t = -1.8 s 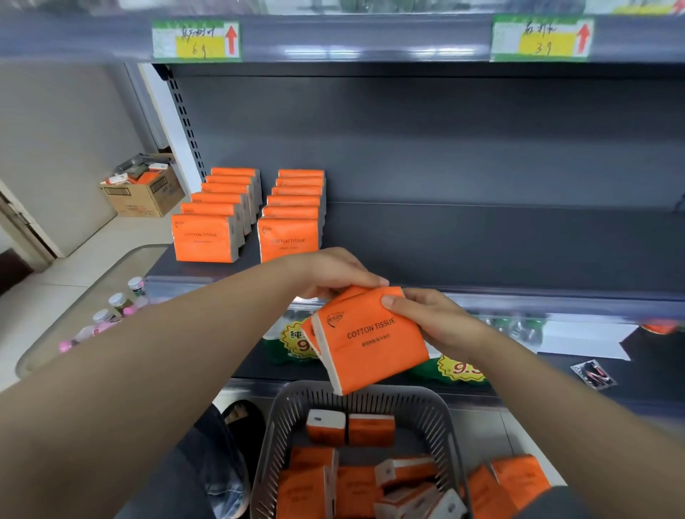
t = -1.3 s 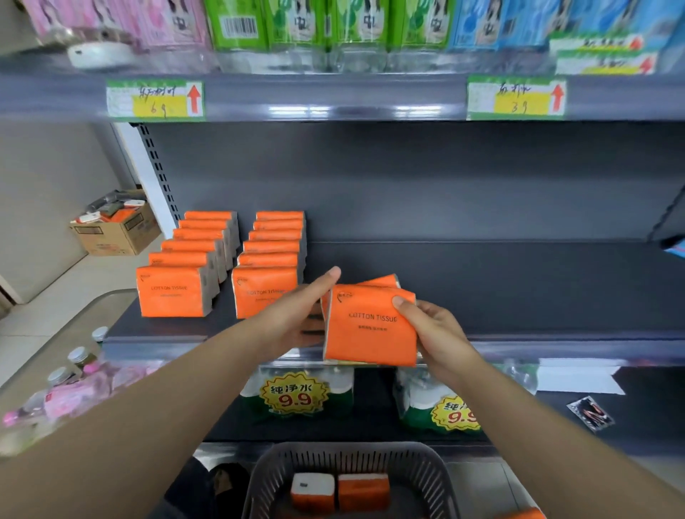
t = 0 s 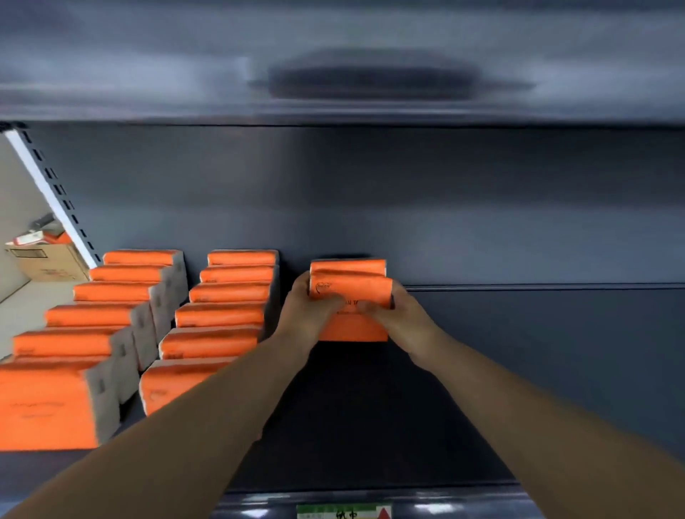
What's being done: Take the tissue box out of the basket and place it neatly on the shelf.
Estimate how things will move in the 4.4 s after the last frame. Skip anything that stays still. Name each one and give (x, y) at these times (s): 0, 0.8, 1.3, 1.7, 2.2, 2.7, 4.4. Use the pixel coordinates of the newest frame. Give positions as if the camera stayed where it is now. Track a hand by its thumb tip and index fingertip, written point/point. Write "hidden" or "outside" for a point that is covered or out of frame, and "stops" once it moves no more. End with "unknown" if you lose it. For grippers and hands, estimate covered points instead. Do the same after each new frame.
orange tissue pack: (351, 306) (341, 294) stops
orange tissue pack: (348, 268) (338, 259) stops
left hand: (351, 291)/(336, 272) (340, 278)/(316, 266) (337, 275)/(311, 269) (340, 266)/(310, 236) (327, 282)/(310, 243) (332, 382)/(312, 304) outside
right hand: (357, 303)/(360, 283) (352, 279)/(361, 265) (354, 279)/(362, 270) (365, 256)/(380, 245) (350, 287)/(365, 248) (350, 385)/(369, 314) outside

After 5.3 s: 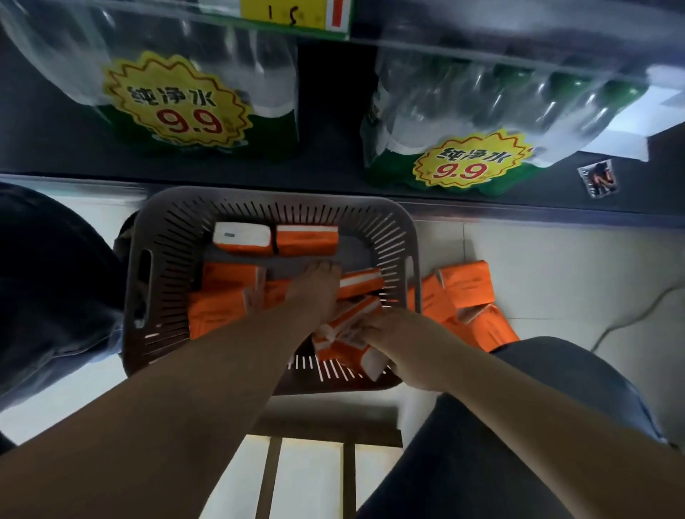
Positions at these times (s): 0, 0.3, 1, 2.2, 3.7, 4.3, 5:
orange tissue pack: (367, 356) (366, 349) (346, 299) (389, 346) hidden outside outside
orange tissue pack: (355, 284) (356, 281) (320, 249) (224, 244) outside outside outside
left hand: (339, 298)/(340, 264) (335, 288)/(338, 268) (303, 260)/(296, 253) (225, 138)/(242, 157) unknown
right hand: (381, 354)/(355, 335) (385, 352)/(361, 331) (367, 314)/(376, 304) (329, 238)/(317, 168) unknown

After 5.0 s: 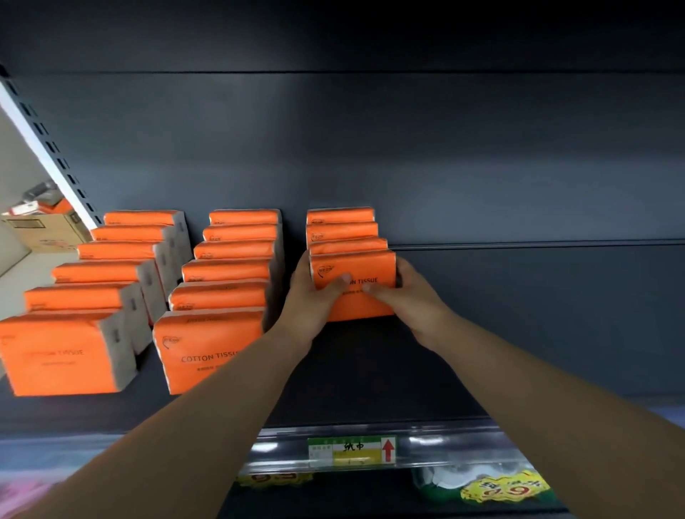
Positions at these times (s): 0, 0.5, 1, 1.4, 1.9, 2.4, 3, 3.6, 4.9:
left hand: (350, 273)/(336, 244) (345, 277)/(332, 257) (338, 260)/(330, 242) (342, 269)/(327, 224) (349, 346)/(328, 268) outside/(305, 406) outside outside outside
right hand: (360, 282)/(371, 252) (354, 284)/(367, 263) (373, 260)/(403, 229) (374, 265)/(394, 214) (362, 351)/(387, 268) outside/(377, 400) outside outside outside

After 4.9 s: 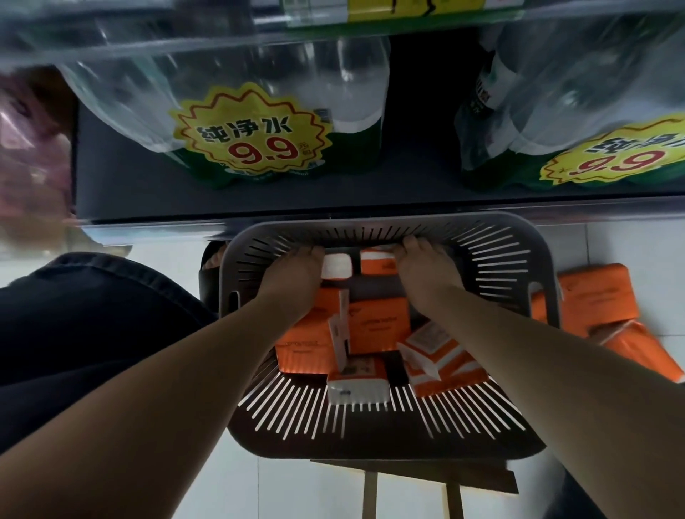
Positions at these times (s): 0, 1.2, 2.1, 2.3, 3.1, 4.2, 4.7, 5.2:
orange tissue pack: (383, 261) (446, 272) (605, 484) hidden hidden hidden hidden outside
orange tissue pack: (333, 266) (328, 276) (281, 377) outside hidden hidden hidden hidden
left hand: (314, 270)/(319, 244) (308, 269)/(282, 264) unknown
right hand: (405, 279)/(398, 246) (484, 278)/(482, 256) unknown

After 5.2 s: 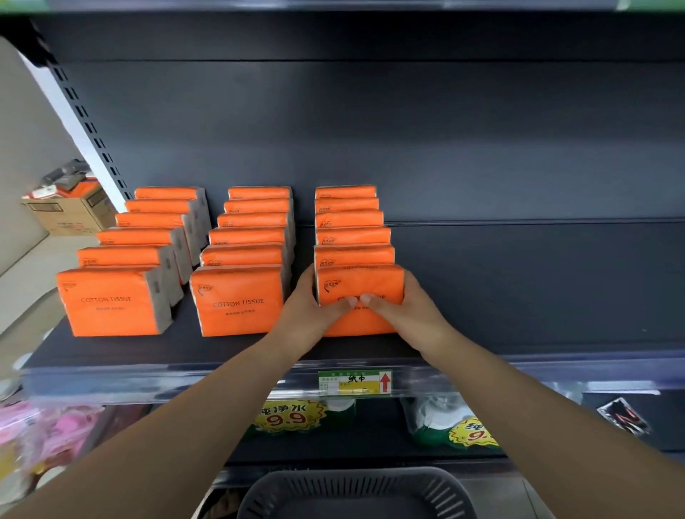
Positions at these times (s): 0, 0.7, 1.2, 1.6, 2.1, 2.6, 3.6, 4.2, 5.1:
left hand: (358, 297)/(335, 260) (353, 262)/(336, 211) (359, 311)/(343, 231) (364, 419)/(338, 328) outside/(345, 446) outside/(350, 517) outside outside outside/(325, 515)
right hand: (360, 292)/(376, 263) (378, 270)/(394, 216) (385, 324)/(399, 239) (388, 434)/(400, 334) outside/(391, 456) outside outside outside outside

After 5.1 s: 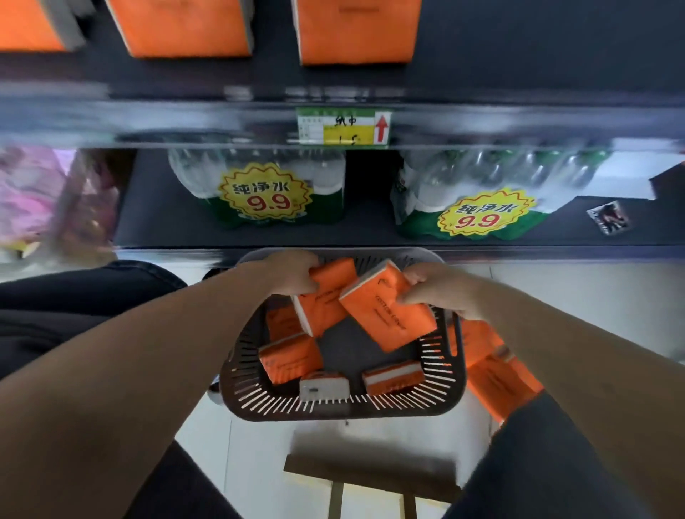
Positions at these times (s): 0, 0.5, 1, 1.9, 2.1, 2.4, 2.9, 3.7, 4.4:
orange tissue pack: (389, 306) (399, 311) (461, 295) outside outside outside outside outside outside
orange tissue pack: (325, 296) (341, 260) (369, 242) outside outside outside outside outside outside
left hand: (314, 286)/(312, 281) (348, 238)/(344, 235) (391, 164)/(384, 185) outside outside outside outside outside outside
right hand: (398, 305)/(396, 300) (399, 286)/(386, 261) (444, 249)/(431, 202) outside outside outside outside outside outside

